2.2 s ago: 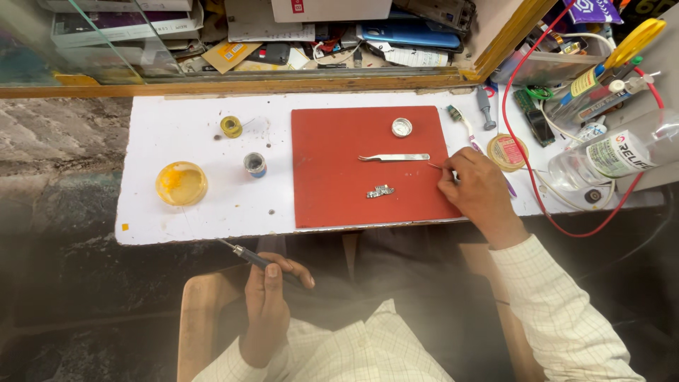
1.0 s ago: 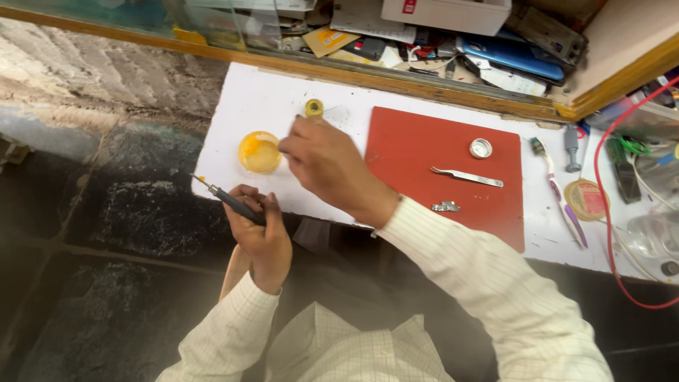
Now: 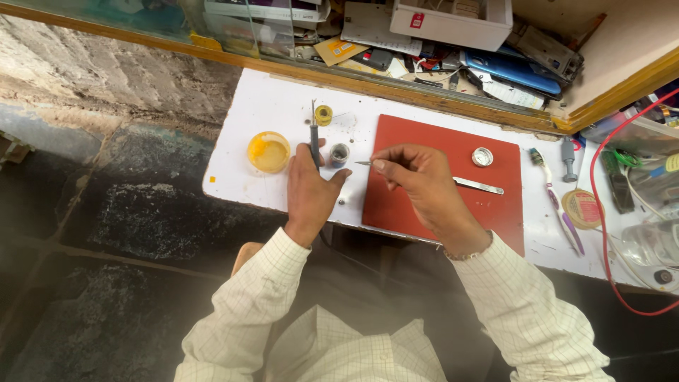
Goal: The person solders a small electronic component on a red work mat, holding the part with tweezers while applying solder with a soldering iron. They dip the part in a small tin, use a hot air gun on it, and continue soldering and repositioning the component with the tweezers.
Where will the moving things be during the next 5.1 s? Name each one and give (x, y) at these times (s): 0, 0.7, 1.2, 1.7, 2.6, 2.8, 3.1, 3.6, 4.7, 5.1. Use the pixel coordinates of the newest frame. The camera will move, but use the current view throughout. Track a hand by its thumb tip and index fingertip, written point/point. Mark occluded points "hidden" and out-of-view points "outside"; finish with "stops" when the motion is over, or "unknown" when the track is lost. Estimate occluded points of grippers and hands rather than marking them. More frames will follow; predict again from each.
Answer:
soldering iron with dark handle: (315, 144) (368, 169) (356, 173) (327, 162) (482, 173) stops
small scalpel blade: (365, 162) (382, 171) (394, 177) (482, 212) (501, 212) (501, 212) (498, 212) (501, 214) (495, 217) (495, 217)
small blue solder paste jar: (338, 155) (367, 182) (363, 179) (329, 170) stops
left hand: (348, 172)/(322, 146) (366, 183)/(364, 165) (363, 186)/(357, 164) (354, 183)/(332, 177) (466, 199)/(459, 190) (463, 198)/(457, 190) (462, 195)/(456, 188) (464, 195)/(459, 188) (467, 204)/(460, 190) (466, 204)/(460, 192)
right hand: (378, 165)/(374, 160) (387, 185)/(379, 177) (406, 179)/(401, 178) (492, 220)/(491, 212) (501, 224)/(506, 216) (501, 223)/(505, 215) (499, 224)/(502, 216) (501, 226)/(504, 219) (498, 221)/(498, 215) (499, 221)/(498, 216)

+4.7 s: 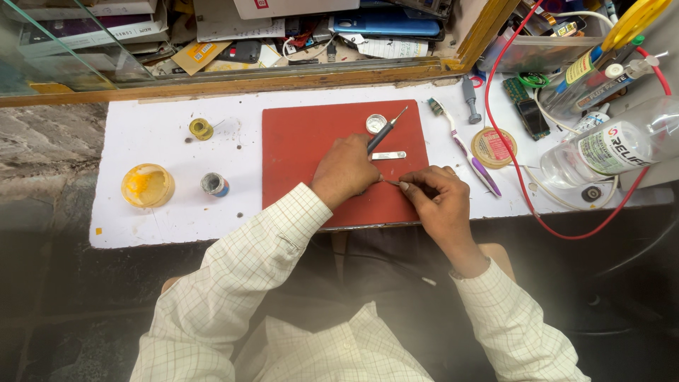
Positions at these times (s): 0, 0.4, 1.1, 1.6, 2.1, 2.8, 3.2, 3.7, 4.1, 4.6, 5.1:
soldering iron with dark handle: (380, 136) (381, 137) (381, 137) (381, 137) (380, 136) (413, 151) (462, 237) (549, 240) (540, 243) (520, 234) (479, 218)
small scalpel blade: (395, 184) (395, 184) (395, 183) (395, 182) (404, 175) (404, 177) (404, 177) hidden hidden hidden (377, 180)
left hand: (374, 175)/(365, 163) (374, 176)/(366, 165) (379, 180)/(366, 163) (379, 178)/(365, 158) (379, 178)/(365, 159) (430, 164)/(453, 200) (478, 252)/(486, 247) (404, 179)/(401, 179) (412, 174)/(407, 176) (376, 157)/(378, 139) (365, 177)/(369, 174)
right hand: (404, 185)/(403, 179) (405, 185)/(404, 180) (405, 184)/(404, 178) (405, 183)/(405, 177) (413, 177)/(413, 172) (364, 342)/(362, 309) (478, 300)/(504, 256) (574, 294)/(556, 248) (563, 293)/(544, 249) (554, 267)/(528, 226) (494, 241)/(482, 218)

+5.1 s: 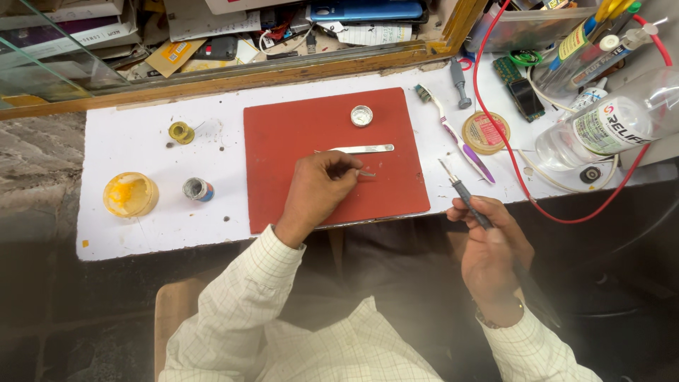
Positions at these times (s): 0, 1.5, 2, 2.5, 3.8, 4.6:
soldering iron with dark handle: (473, 207) (442, 207) stops
right hand: (490, 230)/(476, 207) (413, 195)/(413, 186) (408, 197)/(407, 186) (408, 197)/(405, 186) (414, 193)/(413, 185) (413, 194)/(412, 185)

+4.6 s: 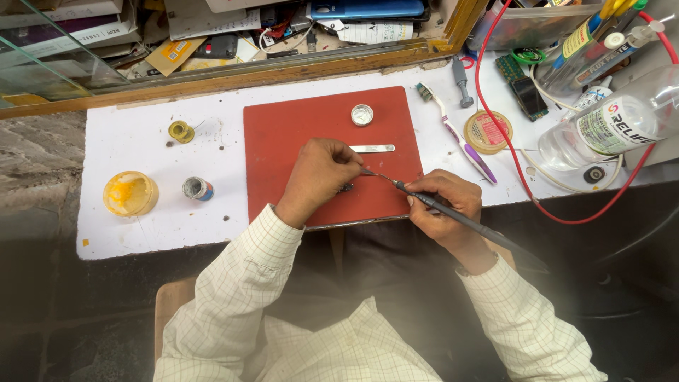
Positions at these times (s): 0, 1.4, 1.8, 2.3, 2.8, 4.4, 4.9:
soldering iron with dark handle: (441, 208) (439, 209) (452, 204) (612, 299) outside hidden hidden
small scalpel blade: (367, 172) (367, 172) (366, 172) (363, 170) (331, 166) (234, 178) (262, 172)
left hand: (356, 165)/(356, 167) (355, 164)/(356, 166) (355, 164)/(356, 166) (353, 162)/(354, 162) (322, 162)/(326, 157) (222, 184)/(219, 176) (253, 178)/(251, 171)
right hand: (412, 195)/(411, 186) (409, 196)/(408, 186) (423, 192)/(424, 185) (602, 298)/(603, 285) outside unknown

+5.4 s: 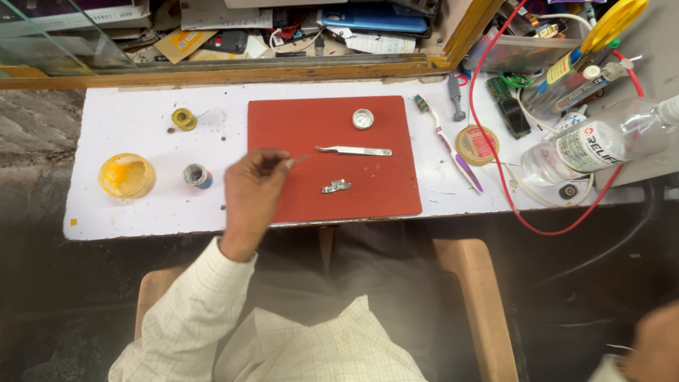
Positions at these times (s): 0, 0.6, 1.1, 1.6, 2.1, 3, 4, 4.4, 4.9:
small scalpel blade: (300, 159) (287, 142) (281, 147) stops
curved metal tweezers: (356, 151) (341, 144) (363, 141) (372, 138) (438, 189) (404, 187) (431, 188) (413, 200) (408, 214)
left hand: (290, 162)/(289, 158) (278, 145)/(276, 135) (325, 194)/(320, 178) (325, 193)/(321, 187) stops
right hand: (612, 270)/(632, 260) (347, 148)/(349, 138) (377, 151)/(380, 145) (380, 148)/(387, 142) (433, 194)/(437, 179) (411, 194)/(407, 178) (428, 191)/(429, 183) (402, 203)/(406, 190) (401, 215)/(408, 207)

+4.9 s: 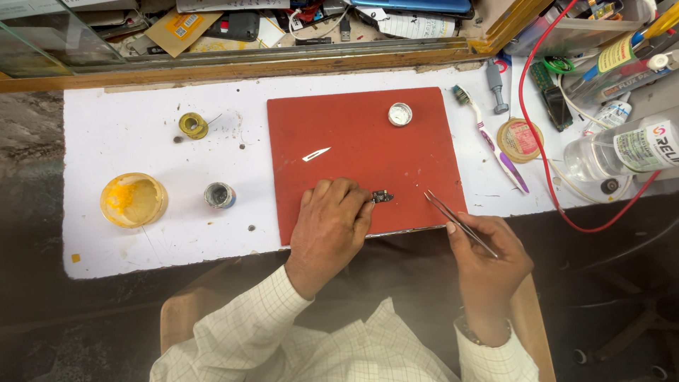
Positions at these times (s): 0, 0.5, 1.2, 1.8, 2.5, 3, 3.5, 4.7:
curved metal tweezers: (462, 224) (450, 228) (443, 223) (472, 215) (497, 193) (506, 189) (502, 202) (456, 227)
left hand: (369, 206)/(367, 200) (379, 218)/(362, 218) (379, 219)/(371, 213) (379, 217)/(372, 205) (380, 217)/(372, 200) stops
right hand: (453, 225)/(462, 216) (441, 223)/(451, 218) (434, 219)/(443, 215) (468, 214)/(474, 209) (513, 199)/(506, 198) (518, 198)/(514, 197) (496, 200)/(499, 196) (448, 222)/(454, 218)

